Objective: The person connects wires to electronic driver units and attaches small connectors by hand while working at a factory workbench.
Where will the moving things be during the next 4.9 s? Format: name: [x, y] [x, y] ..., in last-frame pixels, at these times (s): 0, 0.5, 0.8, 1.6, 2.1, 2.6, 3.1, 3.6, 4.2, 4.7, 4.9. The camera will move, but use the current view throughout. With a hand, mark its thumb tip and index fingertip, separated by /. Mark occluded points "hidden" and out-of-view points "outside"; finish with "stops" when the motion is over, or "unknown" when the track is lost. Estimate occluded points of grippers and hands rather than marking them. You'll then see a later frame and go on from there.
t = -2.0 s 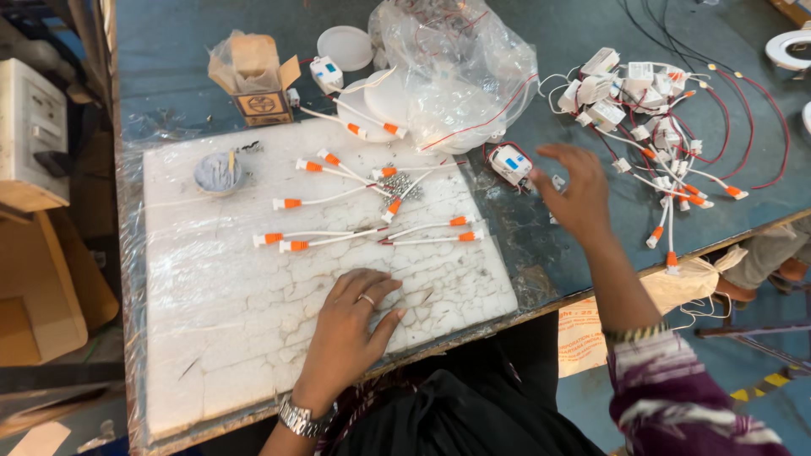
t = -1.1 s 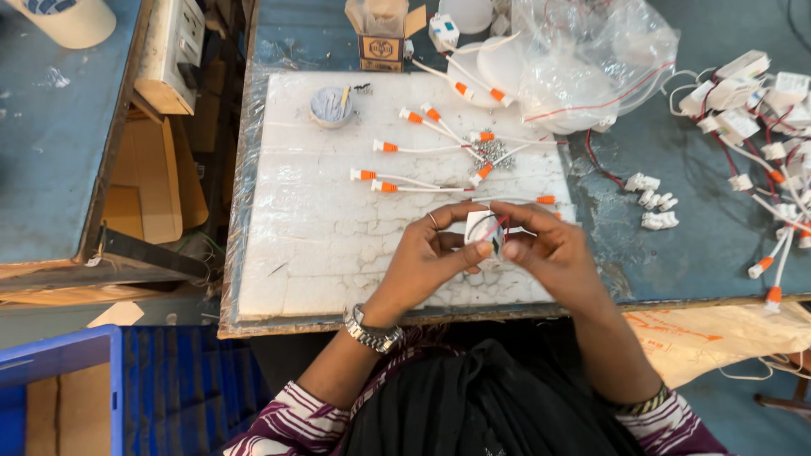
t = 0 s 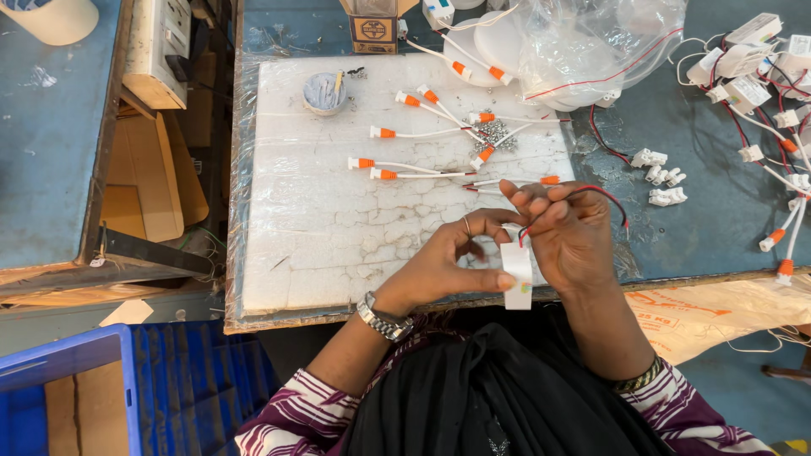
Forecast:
white LED driver with red and black wires: [516, 274] [484, 247] [460, 253] [413, 265] [430, 276] [423, 261] [441, 264] [398, 266] [394, 258] [390, 225] [380, 230]
left hand: [500, 286]/[499, 252] [512, 266]/[500, 230] [483, 265]/[475, 237] [432, 269]/[430, 244] [447, 281]/[451, 256] [443, 267]/[444, 230] [468, 282]/[461, 211] [418, 279]/[419, 235] [410, 263]/[413, 228] [506, 234]/[499, 222] [492, 218]/[488, 216]
right hand: [559, 210]/[554, 194] [562, 178]/[557, 170] [550, 192]/[546, 186] [527, 213]/[520, 211] [532, 188]/[522, 181] [537, 190]/[531, 178] [469, 252]/[466, 242] [534, 249]/[528, 241] [536, 267]/[521, 265] [517, 229]/[519, 224] [534, 210]/[530, 208]

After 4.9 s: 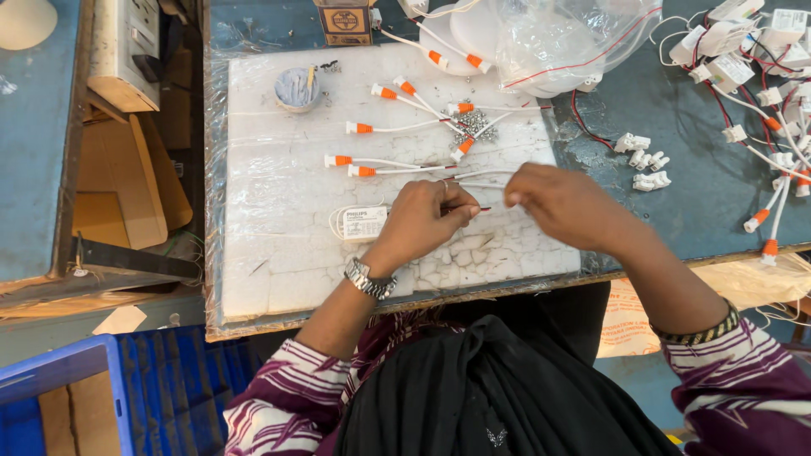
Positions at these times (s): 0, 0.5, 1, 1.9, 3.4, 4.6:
right hand: [517, 200]/[513, 198] [480, 204]/[472, 193] [481, 204]/[475, 197] [483, 202]/[485, 184] [478, 193]/[488, 193] [481, 195]/[475, 204]

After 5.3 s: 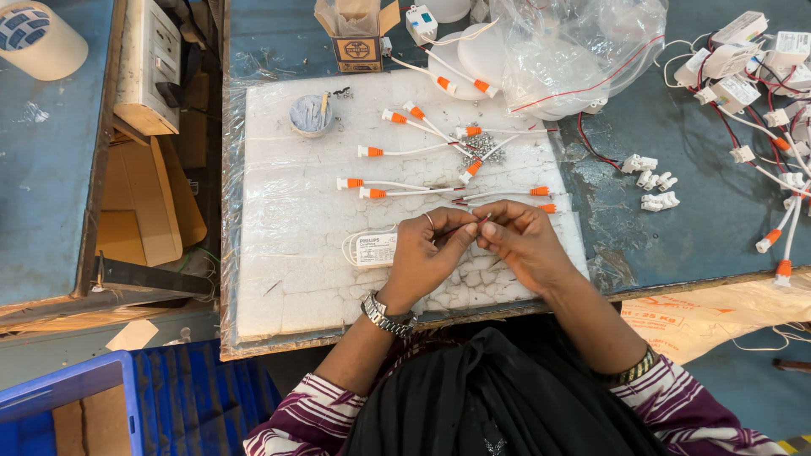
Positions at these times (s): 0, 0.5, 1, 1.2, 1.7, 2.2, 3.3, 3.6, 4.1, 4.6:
small white terminal connector: [639, 163] [639, 163] [639, 163] [639, 163] [639, 163] [639, 163] [524, 218] [507, 235] stops
left hand: [472, 228]/[474, 221] [467, 231]/[466, 227] [471, 227]/[470, 224] [469, 225]/[465, 226] [480, 239]/[480, 236] stops
right hand: [489, 226]/[479, 215] [483, 229]/[484, 227] [482, 233]/[482, 234] [484, 228]/[483, 227] [505, 223]/[496, 223] [493, 220]/[492, 226] [537, 215]/[524, 204] [512, 241]/[504, 222] [500, 245]/[504, 212] [497, 245]/[506, 224]

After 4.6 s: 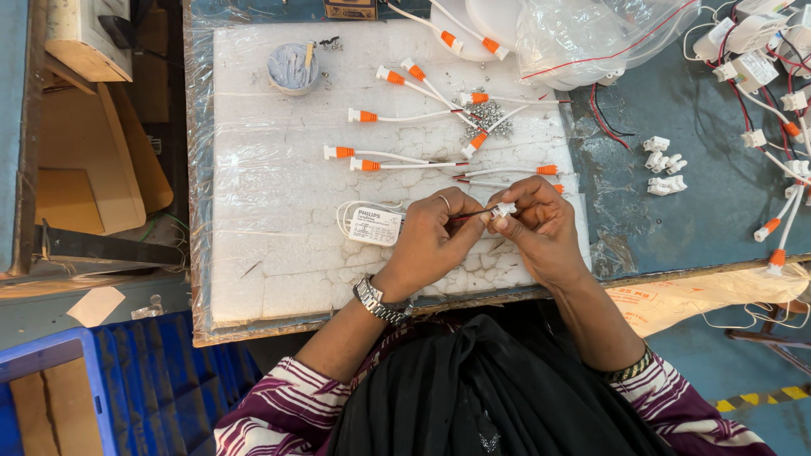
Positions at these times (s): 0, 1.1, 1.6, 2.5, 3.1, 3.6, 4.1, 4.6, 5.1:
white LED driver with red and black wires: [375, 225] [375, 225] [375, 225] [375, 225] [383, 238] [387, 245] [369, 246] stops
small white terminal connector: [504, 210] [507, 204] [506, 213] [506, 209] [517, 205] [528, 220] [517, 213] [495, 196] [459, 205]
white cable with orange plug: [509, 170] [509, 170] [509, 170] [509, 170] [509, 170] [509, 170] [509, 170] [522, 163] [526, 191]
left hand: [483, 220]/[481, 217] [481, 209]/[480, 203] [480, 217]/[478, 215] [485, 217]/[478, 214] [413, 255]/[391, 204] [408, 260]/[398, 227] [504, 259]/[496, 195] [485, 202]/[483, 189] [474, 206]/[471, 182]
right hand: [497, 222]/[508, 200] [510, 209]/[502, 192] [505, 218]/[499, 200] [499, 213]/[499, 196] [510, 208]/[507, 183] [520, 213]/[515, 202] [519, 210]/[506, 197] [515, 166]/[518, 158] [527, 182]/[531, 179]

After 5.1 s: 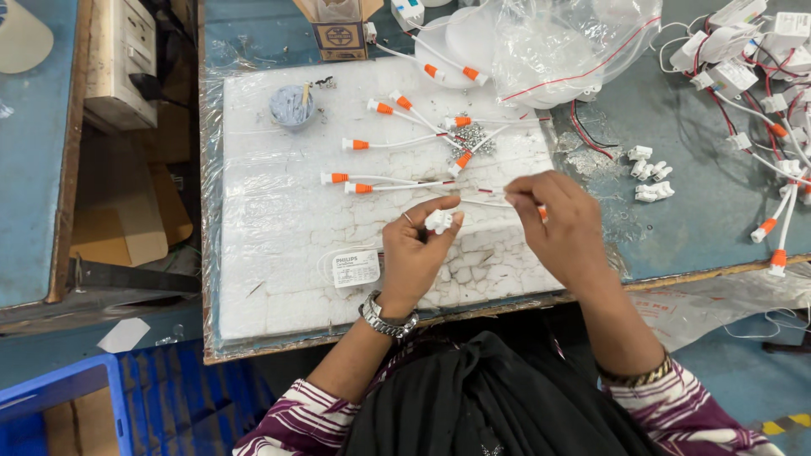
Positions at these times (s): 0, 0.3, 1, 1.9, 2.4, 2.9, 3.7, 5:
small white terminal connector: [440, 220] [448, 226] [464, 229] [472, 229] stops
white cable with orange plug: [509, 205] [520, 210] [527, 210] [535, 230] [529, 233] [530, 234] [529, 239] [529, 245]
left hand: [462, 221]/[459, 199] [470, 225]/[469, 198] [482, 237]/[476, 201] [489, 245]/[482, 225] [487, 243]/[481, 232] [488, 243]/[481, 235] [490, 247]/[483, 233] [490, 249]/[485, 241]
right hand: [509, 196]/[513, 194] [511, 212]/[517, 207] [517, 208]/[521, 203] [528, 230]/[529, 225] [520, 232]/[522, 227] [520, 234]/[522, 229] [515, 238]/[517, 233] [504, 242]/[510, 240]

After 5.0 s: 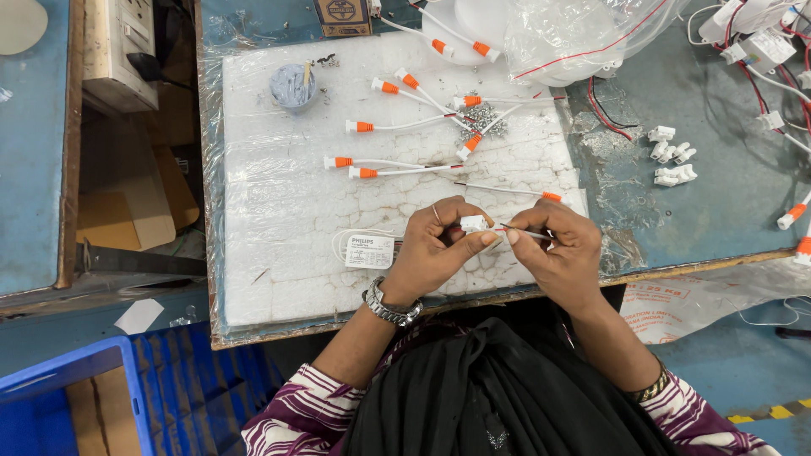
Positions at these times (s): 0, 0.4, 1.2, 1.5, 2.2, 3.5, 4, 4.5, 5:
small white terminal connector: [474, 224] [475, 226] [479, 228] [480, 227] [482, 229] [482, 228] [478, 214] [474, 197] [474, 197]
white cable with orange plug: [533, 234] [534, 233] [533, 232] [534, 233] [536, 234] [535, 233] [522, 189] stops
left hand: [493, 239]/[488, 230] [495, 242]/[489, 231] [497, 242]/[494, 231] [484, 234]/[487, 219] [488, 240]/[489, 224] [494, 238]/[493, 225] [491, 227]/[496, 204] [521, 277]/[527, 260] [513, 273]/[501, 271]
right hand: [508, 232]/[514, 229] [510, 229]/[516, 228] [504, 228]/[506, 224] [504, 229]/[512, 231] [507, 231]/[516, 232] [503, 232]/[509, 227] [544, 240]/[541, 245] [530, 262]/[539, 265] [524, 262]/[527, 263]

